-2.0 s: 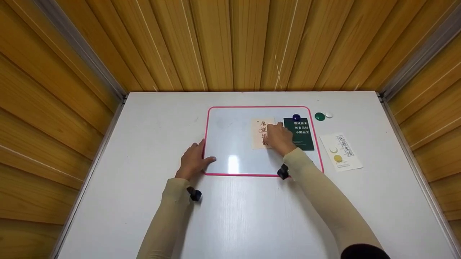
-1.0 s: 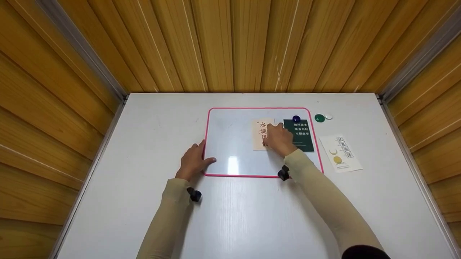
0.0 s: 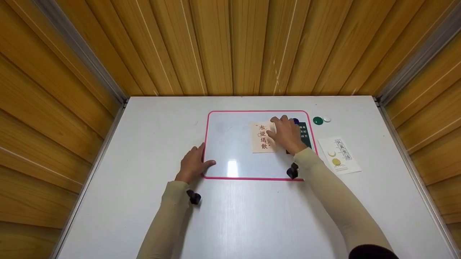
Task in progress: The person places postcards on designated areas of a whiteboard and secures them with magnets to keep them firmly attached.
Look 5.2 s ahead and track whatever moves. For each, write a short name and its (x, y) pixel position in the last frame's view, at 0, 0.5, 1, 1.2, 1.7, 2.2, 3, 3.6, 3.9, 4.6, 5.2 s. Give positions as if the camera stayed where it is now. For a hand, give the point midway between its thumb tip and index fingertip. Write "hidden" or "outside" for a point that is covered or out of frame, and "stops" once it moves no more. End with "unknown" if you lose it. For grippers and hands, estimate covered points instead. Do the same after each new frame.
right hand: (273, 128) (272, 125) (278, 119) (282, 117) (290, 112) (302, 110) (317, 116) (321, 122) stops

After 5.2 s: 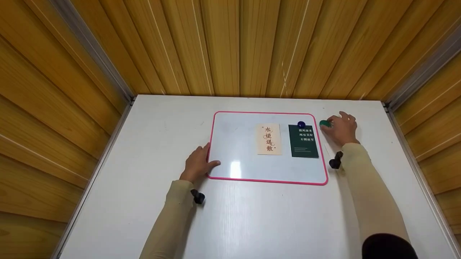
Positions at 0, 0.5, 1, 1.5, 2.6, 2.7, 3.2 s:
green round magnet: (326, 124) (325, 122) (324, 122) (317, 119) (296, 115) (294, 115) (286, 116)
right hand: (330, 127) (329, 126) (328, 125) (321, 122) (300, 119) (298, 119) (290, 120)

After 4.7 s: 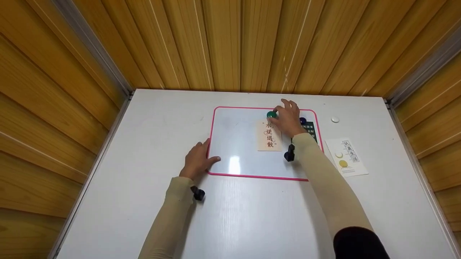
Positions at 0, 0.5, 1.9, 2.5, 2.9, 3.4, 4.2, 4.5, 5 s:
right hand: (275, 119) (272, 121) (271, 122) (271, 120) (273, 119) (279, 117) (288, 118) (293, 120) (306, 125)

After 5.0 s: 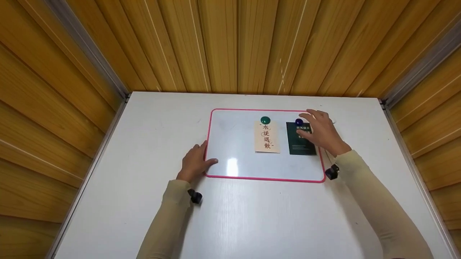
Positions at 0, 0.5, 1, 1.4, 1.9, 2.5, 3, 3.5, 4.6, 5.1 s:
white postcard with gold moons: (331, 157) (331, 157) (331, 157) (331, 157) (331, 157) (331, 157) (331, 157) (339, 159) (339, 157) (342, 155)
right hand: (303, 126) (316, 132) (329, 139) (337, 144) (340, 146) (345, 148) (345, 150) (344, 153) (351, 152) (360, 147)

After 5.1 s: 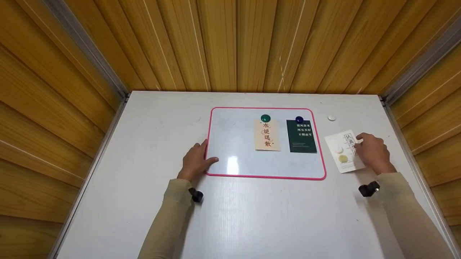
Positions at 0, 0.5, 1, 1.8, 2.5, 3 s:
white postcard with gold moons: (344, 151) (344, 149) (339, 142) (325, 134) (308, 126) (295, 125)
right hand: (361, 144) (359, 140) (355, 132) (338, 124) (321, 116) (308, 115)

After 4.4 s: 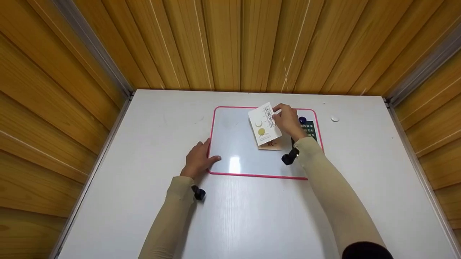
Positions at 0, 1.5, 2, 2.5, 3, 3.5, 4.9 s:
white postcard with gold moons: (264, 124) (240, 126) (239, 128) (237, 128) (237, 129) stops
right hand: (277, 115) (253, 119) (250, 122) (245, 127) (244, 134) stops

